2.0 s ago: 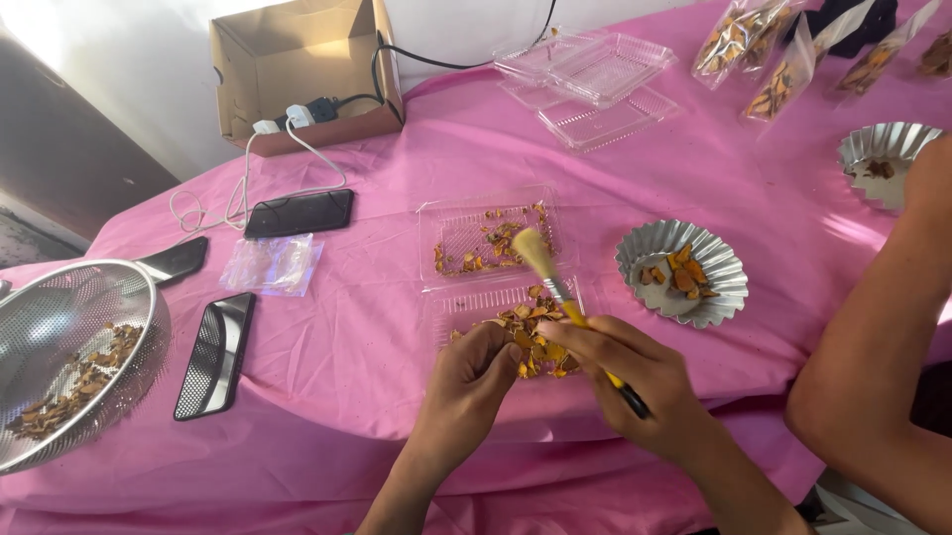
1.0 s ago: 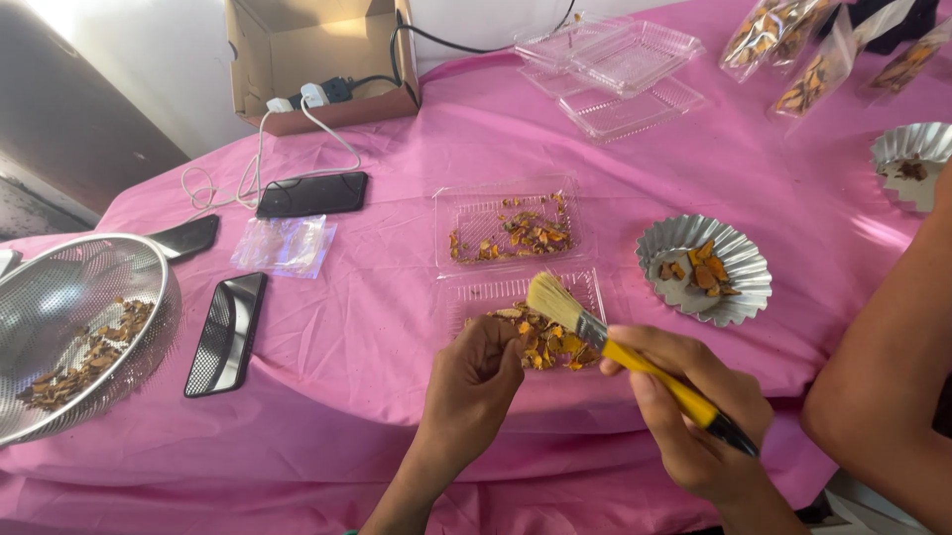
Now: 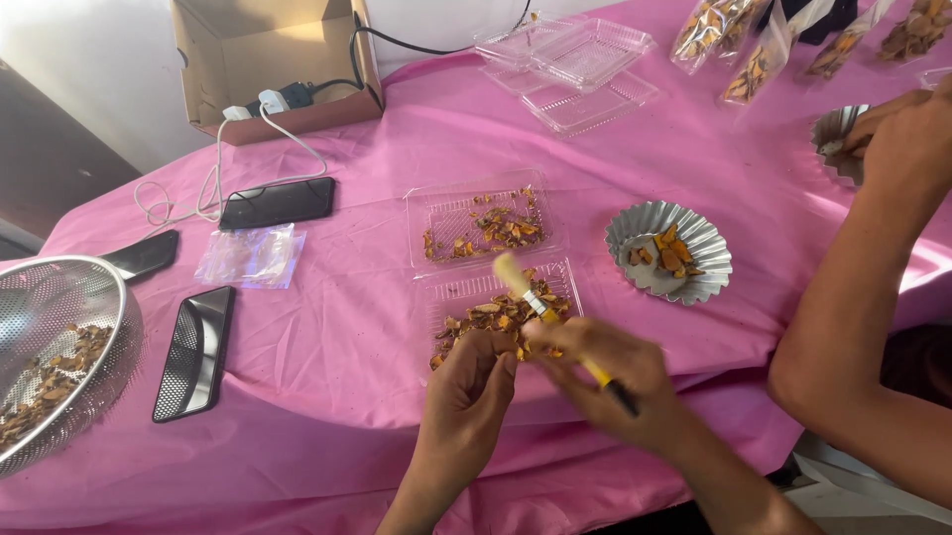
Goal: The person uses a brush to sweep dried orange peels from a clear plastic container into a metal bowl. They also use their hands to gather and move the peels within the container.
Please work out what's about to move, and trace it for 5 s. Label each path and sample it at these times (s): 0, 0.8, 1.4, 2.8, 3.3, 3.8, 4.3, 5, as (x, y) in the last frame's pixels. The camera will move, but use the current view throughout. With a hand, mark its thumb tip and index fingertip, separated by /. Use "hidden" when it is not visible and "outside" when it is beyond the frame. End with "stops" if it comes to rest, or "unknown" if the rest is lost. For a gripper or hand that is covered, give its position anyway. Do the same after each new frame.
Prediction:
yellow-handled paintbrush: (559, 327) (553, 291) (551, 289) (564, 290) (608, 286) (618, 352) (609, 363) (609, 376)
large round dried peel slice: hidden hidden hidden (532, 316) (517, 314) (517, 312) (519, 317) (511, 309)
left hand: (511, 357)/(521, 365) (457, 362)/(466, 354) (519, 331)/(518, 335) (521, 330)/(527, 339) (509, 325)/(509, 335) (517, 323)/(491, 346) (509, 326)/(479, 349) (505, 318)/(476, 349)
right hand: (536, 368)/(528, 334) (542, 342)/(536, 324) (533, 327)/(538, 330) (536, 302)/(528, 304) (614, 301)/(577, 281) (649, 378)/(607, 341) (622, 379)/(594, 363) (635, 407)/(607, 363)

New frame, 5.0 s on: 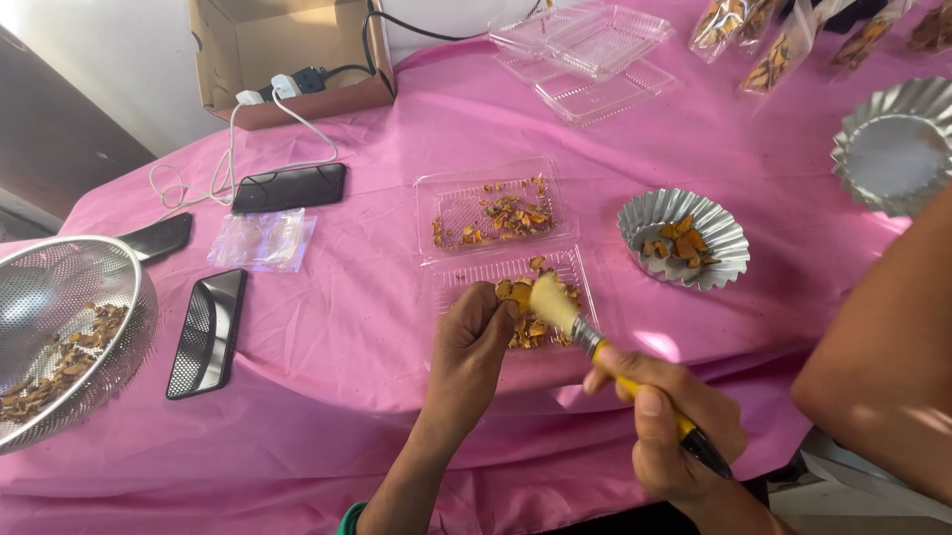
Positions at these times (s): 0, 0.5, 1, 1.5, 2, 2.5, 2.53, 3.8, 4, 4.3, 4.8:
yellow-handled paintbrush: (616, 364) (607, 358) (618, 352) (596, 314) (605, 316) (596, 312) (600, 307) (605, 362) (647, 348) (631, 363) (581, 322)
large round dried peel slice: (519, 296) (521, 304) (529, 312) (549, 343) (547, 347) (528, 338) (524, 333) (504, 310) (508, 306) (504, 303) (526, 351)
left hand: (513, 305)/(483, 335) (515, 316)/(487, 341) (517, 324)/(489, 346) (535, 346)/(540, 332) (536, 342)/(518, 373) (523, 347)/(506, 362) (520, 347)/(498, 361) (510, 328)/(494, 344) (511, 320)/(496, 341) (505, 316)/(487, 341) (523, 367)/(518, 380)
right hand: (641, 395)/(614, 351) (631, 386)/(598, 354) (642, 377)/(617, 339) (555, 337)/(551, 318) (555, 359)/(556, 326) (582, 332)/(553, 314) (596, 328)/(565, 305) (642, 383)/(603, 356) (689, 388)/(665, 348) (660, 399)/(632, 351) (560, 367)/(558, 342)

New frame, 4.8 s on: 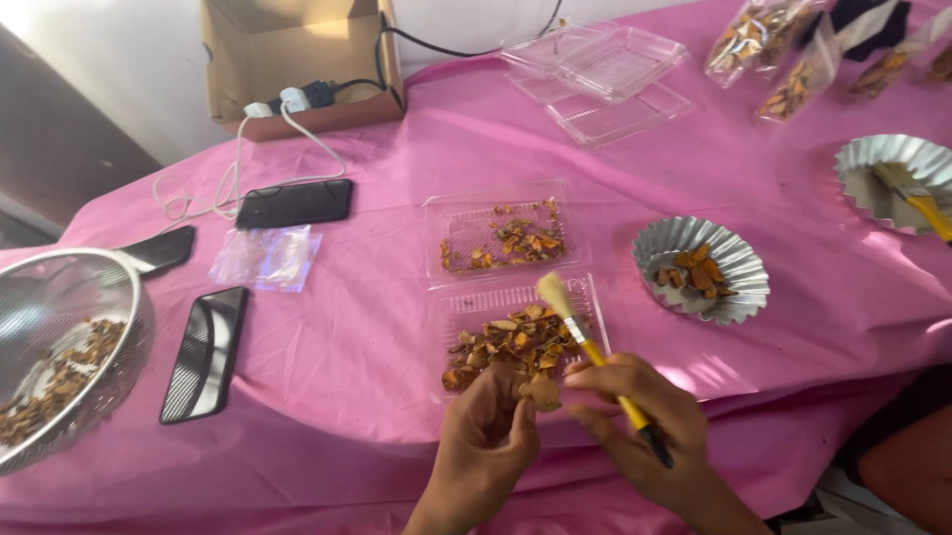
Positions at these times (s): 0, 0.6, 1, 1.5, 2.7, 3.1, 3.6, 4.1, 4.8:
yellow-handled paintbrush: (599, 364) (761, 260) (562, 301) (550, 305) (599, 286) (590, 292) (644, 324) (630, 390) (583, 319)
large round dried peel slice: (540, 392) (702, 272) (654, 270) (654, 270) hidden hidden hidden hidden hidden
brownish dried peel chip: hidden hidden hidden (510, 352) (540, 313) (532, 316) (538, 329) (529, 325) (549, 340)
left hand: (536, 405)/(530, 421) (457, 380)/(454, 359) (452, 375)/(443, 348) (474, 375)/(482, 367) (538, 331)/(540, 346) (535, 335)/(524, 355) (529, 338)/(528, 353) (519, 339)/(526, 350) (542, 345)/(536, 370)
right hand: (577, 412)/(575, 384) (714, 275)/(727, 274) (530, 347)/(508, 325) (509, 352)/(515, 352) (551, 317)/(549, 316) (543, 323)/(540, 316) (707, 364)/(636, 312) (662, 417)/(619, 385) (563, 360)/(555, 329)

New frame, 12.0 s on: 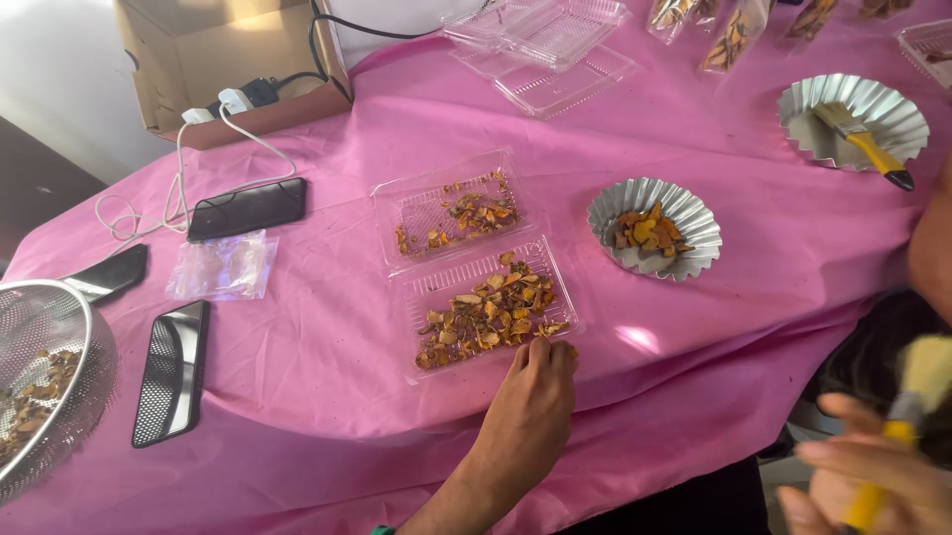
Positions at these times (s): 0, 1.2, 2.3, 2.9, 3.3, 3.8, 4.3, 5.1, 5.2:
yellow-handled paintbrush: (890, 453) (608, 372) (510, 302) (507, 298) (536, 344) (548, 346) (588, 279) (540, 270) (535, 269)
small dried orange peel piece: (568, 351) (501, 313) (483, 333) (486, 330) (453, 317) (448, 326) (555, 288) hidden hidden
left hand: (535, 398)/(566, 379) (489, 316)/(503, 321) (485, 343)/(489, 328) (485, 340)/(492, 329) (468, 327)/(463, 340) (462, 341)/(464, 337) (471, 343)/(469, 319) (419, 316)/(405, 295) (419, 315)/(409, 296)
right hand: (792, 501)/(799, 443) (628, 410)/(614, 367) (493, 334)/(485, 318) (487, 332)/(487, 332) (553, 372)/(533, 329) (553, 361)/(532, 345) (570, 294)/(568, 286) (522, 332)/(505, 319) (518, 332)/(506, 324)

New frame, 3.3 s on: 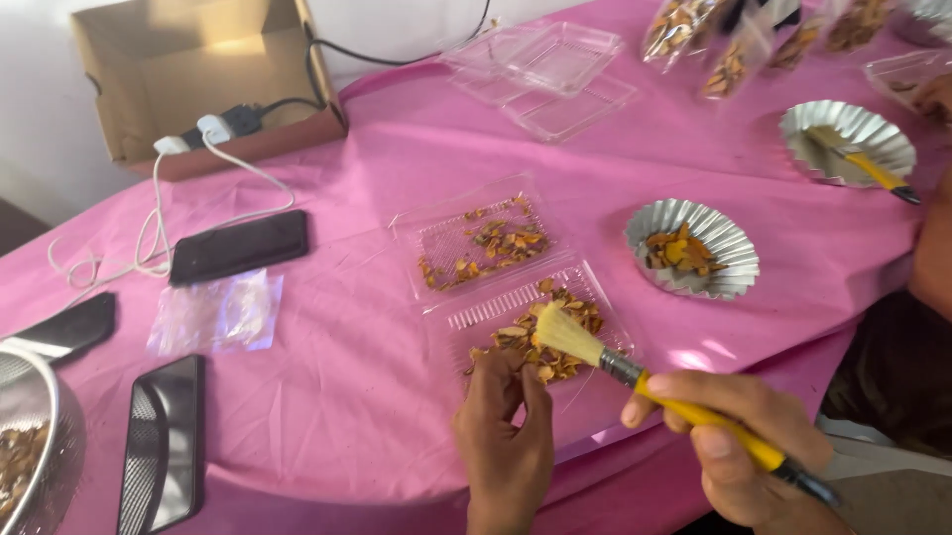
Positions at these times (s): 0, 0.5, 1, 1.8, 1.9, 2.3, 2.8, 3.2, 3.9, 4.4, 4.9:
yellow-handled paintbrush: (662, 392) (664, 392) (681, 313) (600, 303) (594, 302) (571, 257) (565, 271) (568, 272) (574, 311) (601, 364) (632, 421)
small dried orange peel piece: (515, 361) (514, 372) (642, 324) hidden hidden hidden hidden hidden hidden hidden hidden
thin dried orange peel flake: hidden hidden hidden hidden hidden hidden hidden hidden (525, 359) (508, 366) (499, 364)
left hand: (533, 371)/(530, 386) (533, 388)/(534, 383) (543, 390)/(536, 363) (469, 362)/(445, 339) (469, 360)/(448, 340) (462, 362)/(450, 339) (485, 367)/(484, 347) (497, 367)/(499, 352) (523, 376)/(526, 371) (517, 379)/(514, 400) (511, 377)/(514, 402)
right hand: (696, 424)/(649, 375) (676, 409)/(641, 391) (662, 330)/(657, 322) (588, 371)/(565, 358) (584, 372)/(566, 363) (545, 320)/(535, 300) (538, 325)/(535, 327) (542, 334)/(531, 321) (533, 365)/(528, 361) (625, 396)/(571, 348) (734, 500)/(629, 424)

